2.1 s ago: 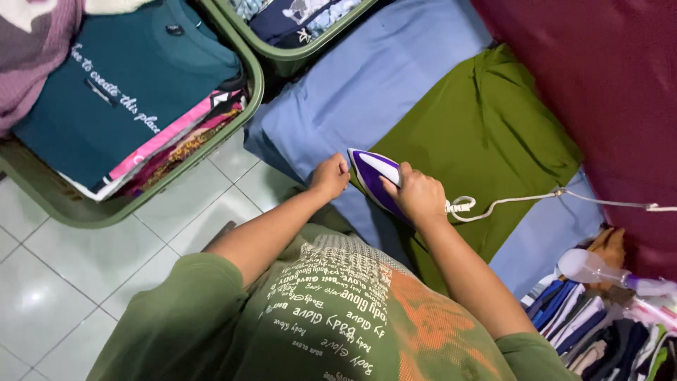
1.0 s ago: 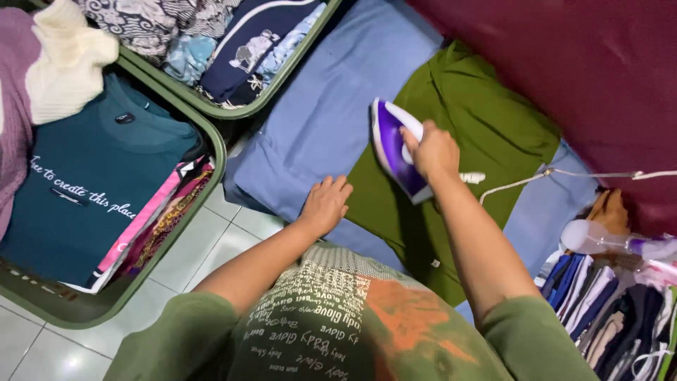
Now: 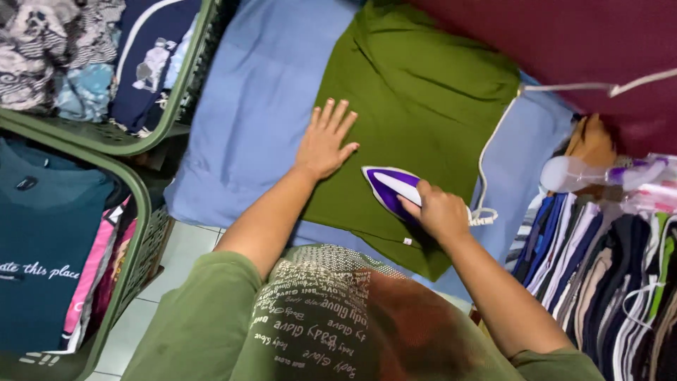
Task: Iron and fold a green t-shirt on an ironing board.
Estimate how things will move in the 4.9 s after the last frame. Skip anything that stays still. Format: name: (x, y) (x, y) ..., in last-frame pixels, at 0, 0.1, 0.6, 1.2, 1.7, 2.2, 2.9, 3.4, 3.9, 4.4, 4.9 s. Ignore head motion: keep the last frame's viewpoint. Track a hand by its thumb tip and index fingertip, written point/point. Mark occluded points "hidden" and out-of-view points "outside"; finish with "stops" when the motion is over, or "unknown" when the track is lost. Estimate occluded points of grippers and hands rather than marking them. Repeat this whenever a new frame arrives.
purple and white iron: (400, 194) (402, 190) (413, 170) (415, 140) (416, 139) (401, 135) (362, 83) (525, 175) (552, 170) stops
olive green t-shirt: (413, 132) (413, 132) (413, 132) (415, 112) (413, 118) (399, 133) (399, 135) (416, 131) (420, 131) (423, 131) (401, 130)
left hand: (354, 141)/(351, 112) (356, 146)/(351, 108) (351, 145)/(342, 104) (358, 16)/outside outside (318, 107)/(307, 110) (316, 108)/(309, 111) (316, 124)/(310, 113) (328, 147)/(323, 121) (318, 160)/(327, 145) (308, 146)/(304, 137)
right hand: (400, 198)/(422, 192) (402, 198)/(425, 195) (413, 171)/(436, 170) (413, 144)/(436, 145) (414, 145)/(438, 147) (398, 123)/(421, 124) (355, 69)/(380, 70) (533, 148)/(557, 152) (490, 190)/(501, 198) (482, 224)/(488, 207) (457, 213)/(480, 210)

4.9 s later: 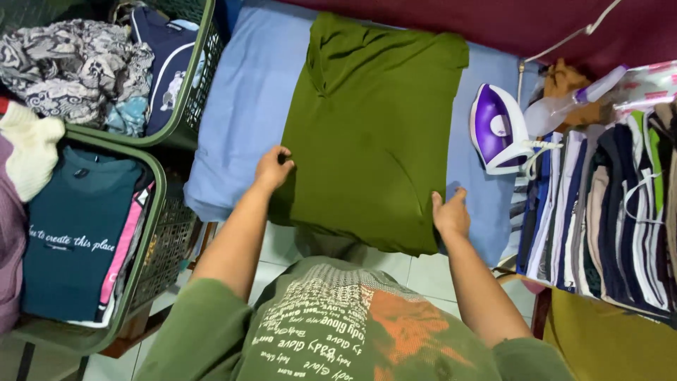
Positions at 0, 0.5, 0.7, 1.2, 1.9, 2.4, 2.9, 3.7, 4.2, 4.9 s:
olive green t-shirt: (370, 135) (370, 140) (376, 146) (385, 164) (383, 154) (388, 140) (393, 142) (396, 149) stops
left hand: (292, 165)/(287, 158) (278, 186)/(274, 182) (290, 137)/(282, 131) (335, 60)/(324, 47) (308, 36)/(304, 23) (308, 72)/(313, 73) (302, 65)/(313, 65) (306, 74)/(297, 69) (310, 80)/(303, 62) (313, 107)/(320, 101)
right hand: (435, 197)/(457, 190) (433, 223)/(443, 222) (439, 187)/(453, 189) (454, 93)/(473, 86) (471, 76)/(477, 70) (348, 118)/(348, 112) (331, 133)/(334, 128) (324, 133)/(333, 127) (321, 138)/(333, 125) (364, 117)/(363, 119)

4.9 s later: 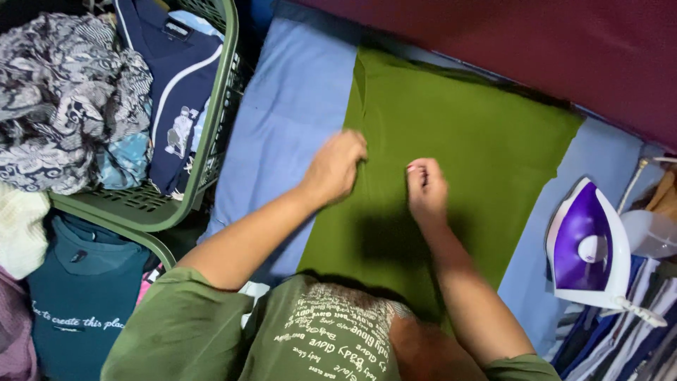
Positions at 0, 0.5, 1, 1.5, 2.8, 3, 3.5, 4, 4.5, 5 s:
purple and white iron: (587, 247) (587, 247) (581, 241) (377, 243) (354, 139) (356, 132) (386, 187) (440, 206) (500, 245) (584, 302)
olive green t-shirt: (444, 175) (444, 175) (430, 173) (451, 162) (439, 198) (437, 198) (417, 194) stops
left hand: (348, 156)/(358, 150) (372, 214)/(368, 174) (326, 209)/(316, 203) (326, 202)/(317, 206) (326, 205)/(319, 207) (326, 204)/(319, 205) (346, 167)/(347, 144) (363, 169)/(357, 130) (357, 192)/(345, 153) (316, 251)/(300, 241)
right hand: (412, 168)/(411, 170) (549, 228)/(565, 221) (588, 245)/(625, 237) (375, 242)/(394, 231) (356, 122)/(381, 115) (354, 110)/(378, 103) (387, 166)/(415, 164) (447, 188)/(472, 189) (512, 228)/(539, 228) (536, 285)/(566, 285)

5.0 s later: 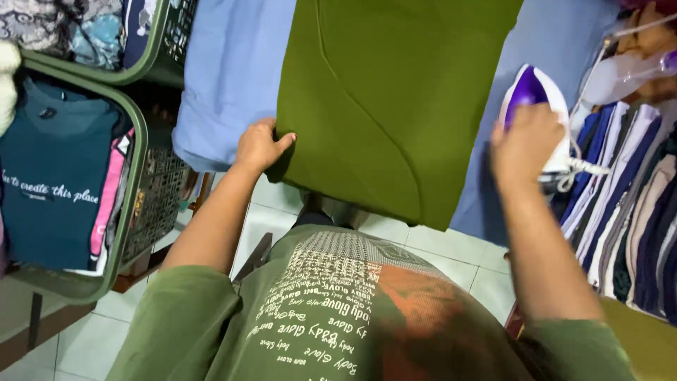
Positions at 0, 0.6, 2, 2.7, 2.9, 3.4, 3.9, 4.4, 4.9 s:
purple and white iron: (535, 116) (507, 104) stops
olive green t-shirt: (386, 101) (372, 105) (399, 67) (404, 87) (403, 92) (402, 100) (408, 109) (401, 102) (402, 91)
left hand: (290, 134)/(274, 127) (274, 162)/(274, 154) (291, 188)/(281, 188) (353, 193)/(346, 193) (388, 206)/(381, 205) (406, 212)/(403, 209) (339, 172)/(335, 164) (350, 170)/(338, 163) (340, 161)/(332, 156)
right hand: (496, 127)/(520, 115) (438, 187)/(453, 174) (308, 1)/outside outside (461, 14)/(467, 16) (461, 24)/(465, 19) (413, 191)/(426, 198) (421, 184)/(438, 185) (422, 182)/(434, 176)

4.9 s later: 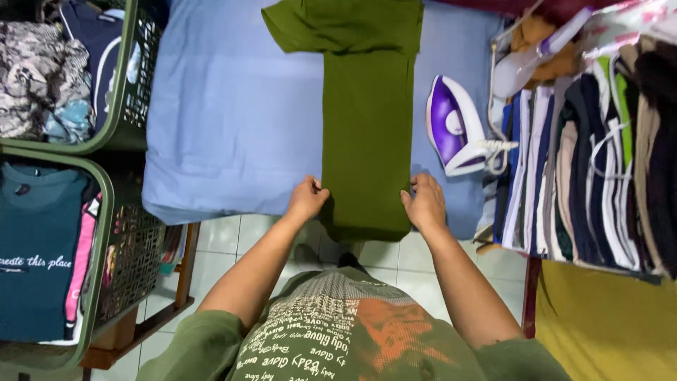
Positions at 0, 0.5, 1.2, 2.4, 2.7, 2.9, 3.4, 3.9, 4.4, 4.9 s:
purple and white iron: (455, 126) (455, 126) (455, 126) (455, 126) (455, 126) (439, 131) (392, 124) (357, 138) (336, 163) (357, 128)
olive green t-shirt: (367, 116) (364, 112) (375, 91) (375, 111) (365, 123) (365, 123) (365, 123) (355, 127) (362, 118) (363, 138)
left hand: (325, 190)/(317, 187) (290, 115)/(285, 109) outside (369, 102)/(373, 79) (398, 185)/(407, 151) (400, 214)/(417, 186) (323, 153)/(307, 126) (320, 182)/(320, 178) (323, 185)/(320, 186) (346, 172)/(332, 143)
right hand: (404, 194)/(414, 186) (383, 113)/(384, 112) (396, 26)/(397, 28) (409, 79)/(421, 66) (420, 86)/(433, 68) (436, 117)/(451, 99) (396, 121)/(414, 114) (357, 129)/(373, 121) (329, 157)/(350, 150) (345, 112)/(365, 108)

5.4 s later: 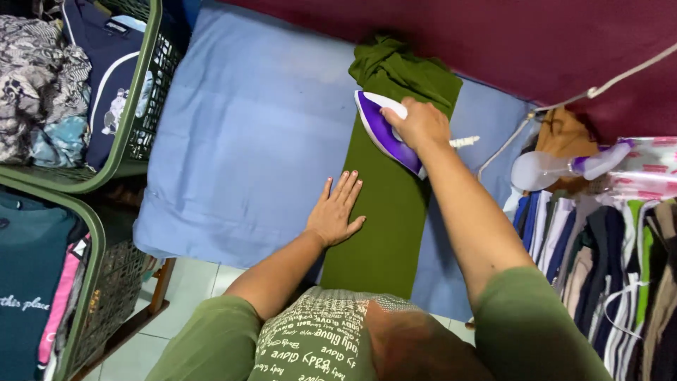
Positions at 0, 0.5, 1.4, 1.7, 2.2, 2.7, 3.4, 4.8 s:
purple and white iron: (390, 130) (413, 143) (490, 159) stops
olive green t-shirt: (386, 175) (386, 175) (389, 171) (387, 175) (392, 178) (397, 161) stops
left hand: (362, 219)/(357, 180) (371, 200)/(364, 163) (355, 144)/(345, 142) (342, 197)/(337, 193) (351, 119)/(334, 117) (373, 74)/(363, 66) (380, 107)/(393, 90) (384, 102)/(379, 99)
right hand: (383, 114)/(403, 114) (411, 119)/(428, 125) (422, 167)/(436, 161) (416, 221)/(432, 212) (442, 148)/(439, 156) (448, 82)/(455, 81) (429, 100)/(436, 94) (441, 118)/(430, 115)

